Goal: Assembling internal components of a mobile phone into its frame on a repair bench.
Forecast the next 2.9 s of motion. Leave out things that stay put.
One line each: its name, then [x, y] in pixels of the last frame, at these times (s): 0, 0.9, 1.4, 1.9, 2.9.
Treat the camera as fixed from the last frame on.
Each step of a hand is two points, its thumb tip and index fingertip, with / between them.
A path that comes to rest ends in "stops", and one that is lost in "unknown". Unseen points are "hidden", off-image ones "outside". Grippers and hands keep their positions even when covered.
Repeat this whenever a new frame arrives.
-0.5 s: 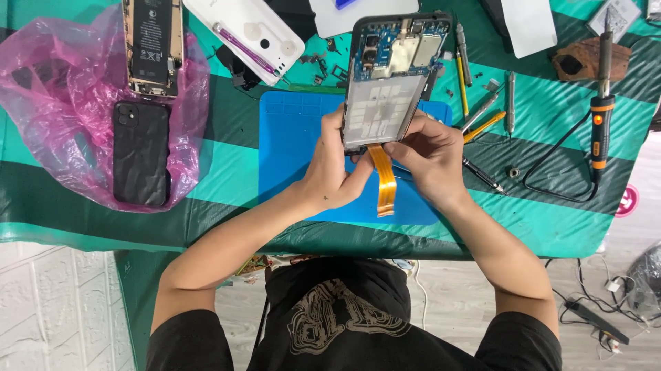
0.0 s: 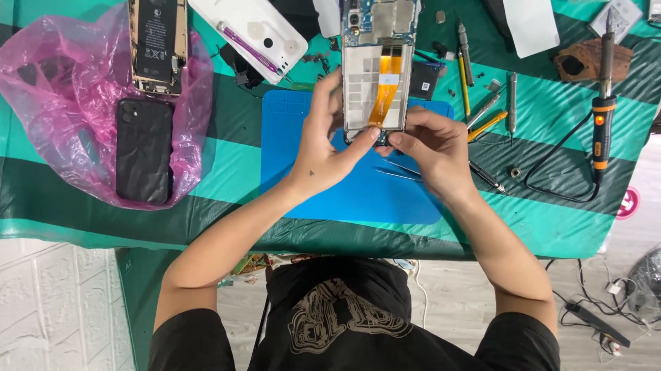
open phone frame with blue circuit board and orange flex cable: [378, 64] [345, 105] [375, 139] [377, 140] [384, 160]
left hand: [379, 127]/[350, 68] [348, 102]/[308, 50] [383, 140]/[364, 85] [377, 132]/[366, 88] [380, 162]/[368, 147]
right hand: [391, 139]/[391, 125] [369, 159]/[368, 142] [383, 135]/[388, 123] [385, 135]/[389, 126] [389, 157]/[396, 156]

